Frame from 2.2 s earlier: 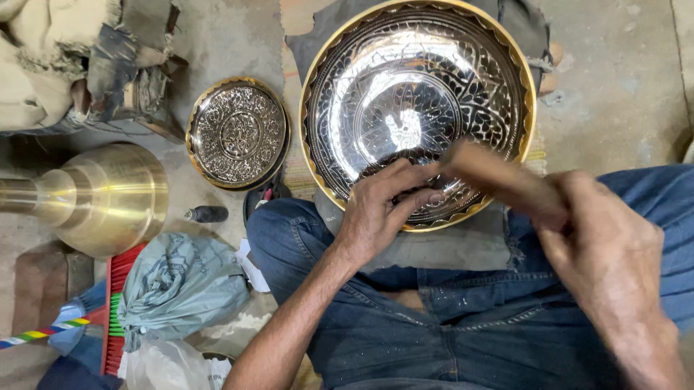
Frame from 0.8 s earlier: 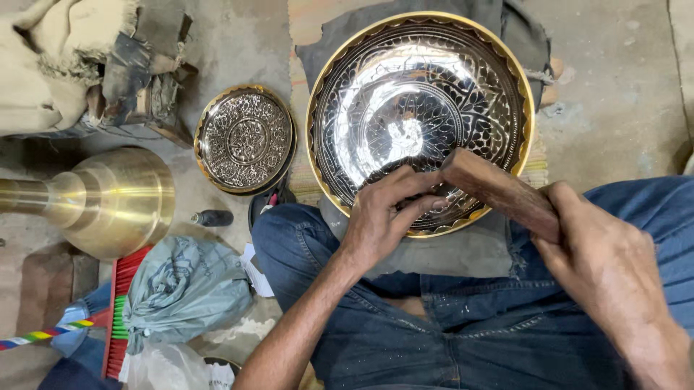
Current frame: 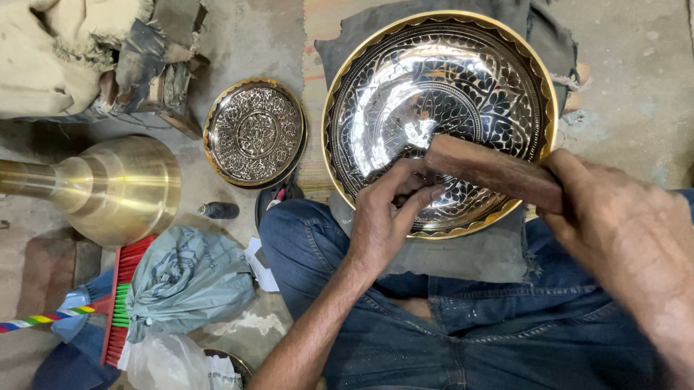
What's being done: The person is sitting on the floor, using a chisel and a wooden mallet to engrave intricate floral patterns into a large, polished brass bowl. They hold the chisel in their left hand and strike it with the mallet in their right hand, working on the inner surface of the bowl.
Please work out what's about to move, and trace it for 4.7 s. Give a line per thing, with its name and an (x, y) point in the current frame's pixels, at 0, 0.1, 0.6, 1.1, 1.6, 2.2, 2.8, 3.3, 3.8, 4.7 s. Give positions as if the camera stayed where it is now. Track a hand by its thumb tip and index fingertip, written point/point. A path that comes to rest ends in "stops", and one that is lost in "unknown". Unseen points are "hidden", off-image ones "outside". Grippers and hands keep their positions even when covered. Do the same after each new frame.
wooden mallet stick: (497, 173) (499, 173) (530, 108) (505, 153) (500, 177) (499, 184) (506, 179) (503, 175) (502, 183) (499, 188)
right hand: (548, 214)/(553, 173) (552, 203)/(559, 171) (555, 168)/(577, 146) (554, 199)/(569, 171) (555, 200)/(563, 172) (556, 217)/(567, 187) (553, 217)/(561, 188) (548, 219)/(565, 191) (550, 221)/(566, 197) (542, 218)/(554, 198)

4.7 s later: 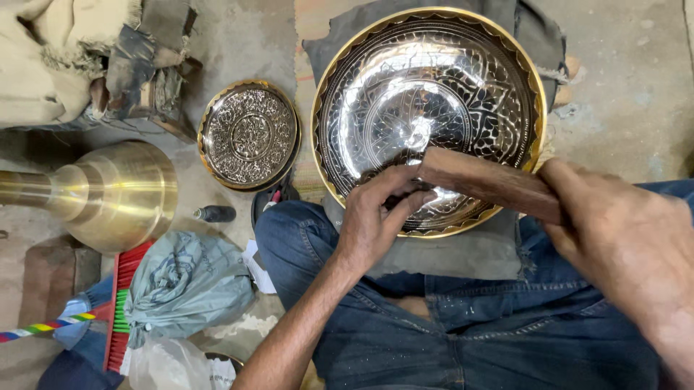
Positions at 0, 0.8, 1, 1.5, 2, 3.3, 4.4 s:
wooden mallet stick: (493, 184) (489, 185) (494, 174) (494, 190) (503, 183) stops
small metal chisel: (420, 184) (423, 183) (431, 179) (423, 187) (426, 184) (432, 184) (437, 184)
left hand: (425, 198)/(420, 170) (428, 199)/(429, 177) (426, 202)/(427, 174) (426, 200)/(425, 173) (427, 202)/(424, 173) (440, 202)/(438, 169) (437, 206)/(434, 174)
right hand: (537, 213)/(549, 193) (540, 227)/(550, 198) (536, 223)/(554, 192) (545, 228)/(556, 196) (546, 224)/(561, 197) (560, 227)/(563, 187) (546, 228)/(558, 190)

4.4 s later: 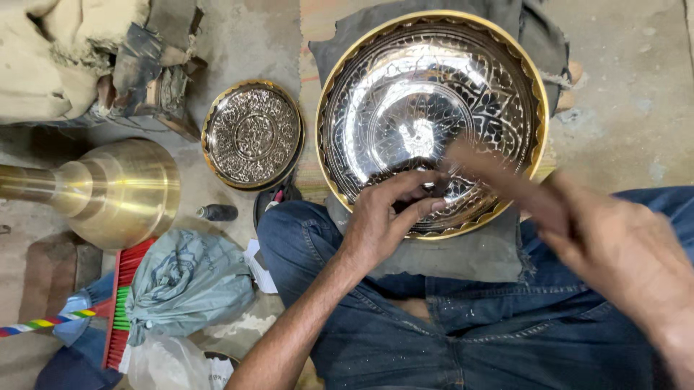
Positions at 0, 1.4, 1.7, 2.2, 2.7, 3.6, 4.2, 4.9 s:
wooden mallet stick: (509, 185) (508, 201) (537, 178) (507, 206) (506, 210) (537, 140) (550, 94) (532, 153)
small metal chisel: (439, 186) (435, 194) (442, 191) (440, 194) (436, 196) (311, 142) (321, 187) (445, 173)
left hand: (439, 208)/(437, 176) (439, 208)/(439, 178) (437, 209)/(439, 183) (438, 210)/(441, 182) (436, 212)/(439, 185) (321, 153)/(308, 140) (329, 190)/(316, 180) (453, 193)/(443, 168)
right hand: (547, 232)/(559, 194) (547, 249)/(556, 213) (547, 239)/(569, 208) (543, 250)/(559, 220) (547, 251)/(555, 221) (518, 193)/(542, 161) (527, 150)/(549, 112) (542, 204)/(561, 159)

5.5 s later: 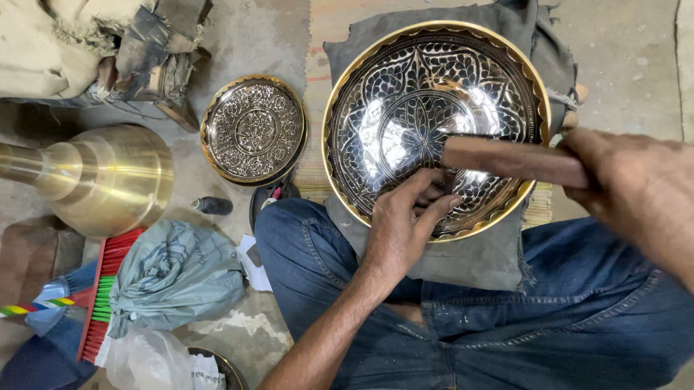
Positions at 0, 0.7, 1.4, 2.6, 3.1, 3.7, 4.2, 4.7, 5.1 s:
wooden mallet stick: (517, 161) (519, 172) (520, 171) (519, 154) (517, 157) (541, 157) (486, 185) (465, 175) (467, 134)
small metal chisel: (446, 181) (445, 188) (445, 189) (449, 185) (446, 186) (431, 187) (418, 185) (411, 190) (411, 184)
left hand: (457, 201)/(447, 180) (459, 203)/(449, 182) (459, 204)/(446, 187) (454, 204)/(445, 177) (451, 206)/(444, 177) (440, 203)/(430, 180) (425, 203)/(415, 180) (421, 204)/(410, 191) (418, 203)/(406, 185)
right hand: (565, 182)/(565, 155) (570, 203)/(564, 169) (561, 197)/(556, 161) (553, 194)/(563, 160) (554, 199)/(563, 168) (523, 208)/(532, 188) (532, 232)/(535, 183) (528, 196)/(534, 181) (513, 183)/(527, 154)

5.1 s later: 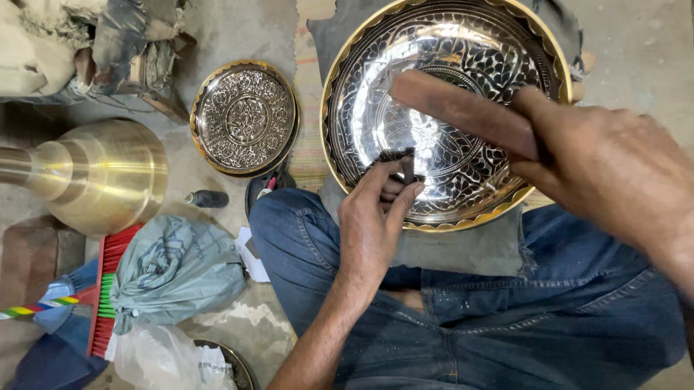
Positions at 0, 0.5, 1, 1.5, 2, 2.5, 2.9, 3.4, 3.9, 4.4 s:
wooden mallet stick: (466, 113) (467, 110) (462, 144) (471, 160) (466, 153) (472, 173) (487, 177) (490, 180) (527, 141) (517, 141)
left hand: (416, 187)/(403, 170) (417, 186)/(405, 166) (416, 187)/(406, 168) (418, 187)/(409, 169) (416, 189)/(406, 164) (417, 191)/(409, 167) (423, 191)/(415, 160) stops
right hand: (515, 163)/(530, 131) (523, 141)/(539, 113) (522, 163)/(543, 148) (536, 188)/(542, 163) (525, 196)/(538, 174) (533, 208)/(547, 176) (534, 230)/(545, 182) (542, 233)/(549, 186) (555, 197)/(586, 170) (543, 210)/(564, 168)

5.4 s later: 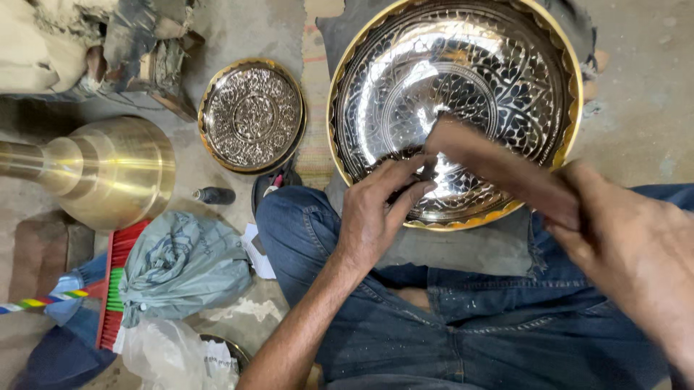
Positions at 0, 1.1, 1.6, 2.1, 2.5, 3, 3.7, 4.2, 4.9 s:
large engraved brass bowl: (454, 108) (454, 108) (454, 108) (454, 108) (454, 108) (454, 108) (447, 110) (436, 110) (437, 110)
wooden mallet stick: (503, 171) (500, 184) (499, 180) (507, 172) (498, 180) (522, 160) (592, 112) (575, 66) (567, 100)
small metal chisel: (427, 170) (427, 177) (426, 176) (426, 173) (425, 175) (431, 171) (382, 173) (447, 173) (425, 163)
left hand: (428, 189)/(427, 160) (425, 190)/(422, 159) (428, 191)/(423, 165) (428, 188)/(424, 160) (428, 188)/(424, 162) (429, 189)/(426, 159) (387, 192)/(377, 170) (452, 193)/(447, 163) (431, 179)/(424, 156)
right hand: (553, 222)/(565, 182) (554, 233)/(568, 198) (556, 227)/(569, 192) (558, 215)/(566, 183) (554, 224)/(564, 191) (548, 225)/(566, 193) (534, 177)/(569, 161) (541, 138)/(580, 108) (530, 175)/(571, 137)

